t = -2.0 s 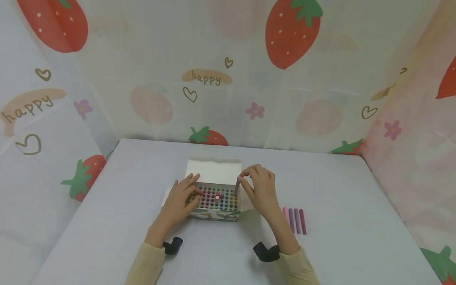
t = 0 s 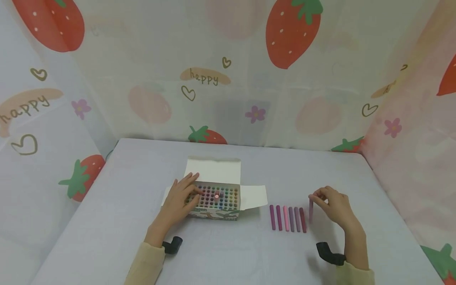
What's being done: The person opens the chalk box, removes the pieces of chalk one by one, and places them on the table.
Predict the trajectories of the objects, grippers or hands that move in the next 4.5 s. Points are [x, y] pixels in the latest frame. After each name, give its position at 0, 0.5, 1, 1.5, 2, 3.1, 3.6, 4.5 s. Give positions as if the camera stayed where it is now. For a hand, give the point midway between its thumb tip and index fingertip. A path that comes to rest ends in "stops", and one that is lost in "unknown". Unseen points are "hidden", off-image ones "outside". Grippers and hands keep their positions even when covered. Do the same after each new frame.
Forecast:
mauve chalk stick: [311, 210] [309, 221] stops
right hand: [303, 194] [300, 202] [299, 203] [299, 203] [295, 191] [235, 183] [219, 188] [215, 189]

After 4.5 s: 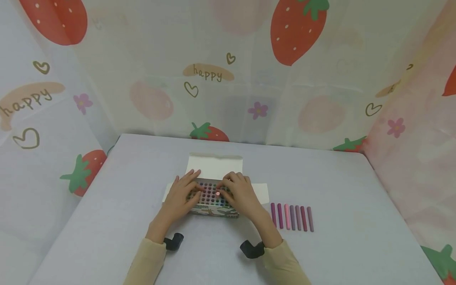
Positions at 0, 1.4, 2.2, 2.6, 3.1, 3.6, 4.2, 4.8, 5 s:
brownish red chalk stick: [218, 190] [224, 185] [250, 187] [265, 188] [290, 191] [313, 202] [319, 217] stops
right hand: [217, 187] [225, 178] [250, 179] [265, 179] [289, 180] [306, 190] [309, 203] stops

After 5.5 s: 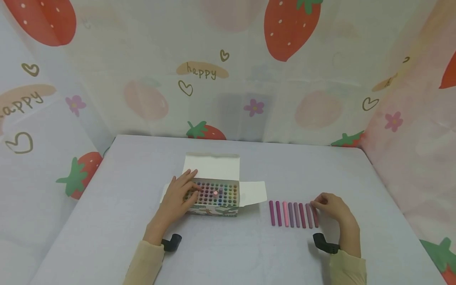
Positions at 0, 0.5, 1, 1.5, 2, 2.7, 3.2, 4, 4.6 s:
right hand: [305, 200] [305, 192] [293, 182] [279, 176] [249, 177] [219, 188] [214, 192] [215, 186] [219, 180]

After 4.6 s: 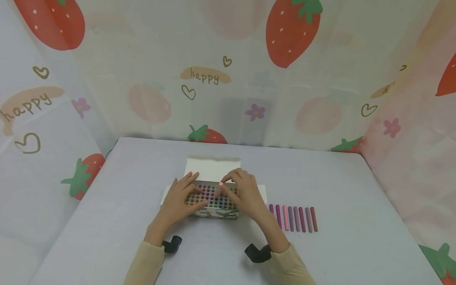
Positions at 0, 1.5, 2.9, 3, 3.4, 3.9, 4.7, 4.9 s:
light pink chalk stick: [219, 190] [269, 181] [316, 192] [317, 195] [324, 212] [323, 218] stops
right hand: [220, 182] [268, 175] [311, 182] [312, 184] [315, 198] [314, 203] stops

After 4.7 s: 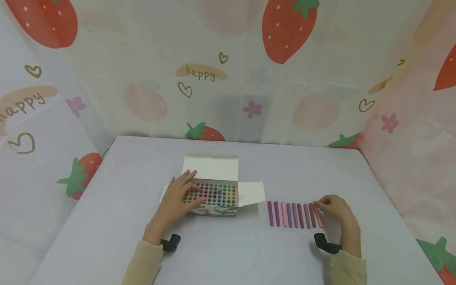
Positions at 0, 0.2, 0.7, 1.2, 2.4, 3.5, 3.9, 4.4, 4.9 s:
right hand: [309, 201] [309, 201] [310, 201] [310, 200] [283, 177] [227, 187] [220, 189] [219, 187] [219, 182]

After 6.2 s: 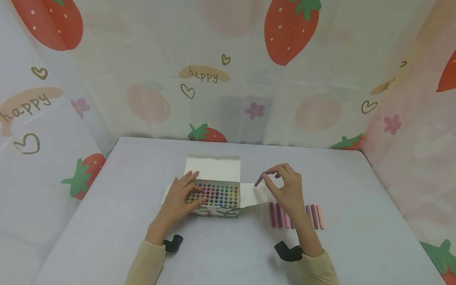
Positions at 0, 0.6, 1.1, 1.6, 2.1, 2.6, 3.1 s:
dark purple chalk stick: [259, 180] [281, 182] [298, 187] [322, 197] [330, 214] [327, 215] [326, 216]
right hand: [260, 173] [281, 175] [298, 178] [319, 186] [322, 201] [317, 201] [316, 202]

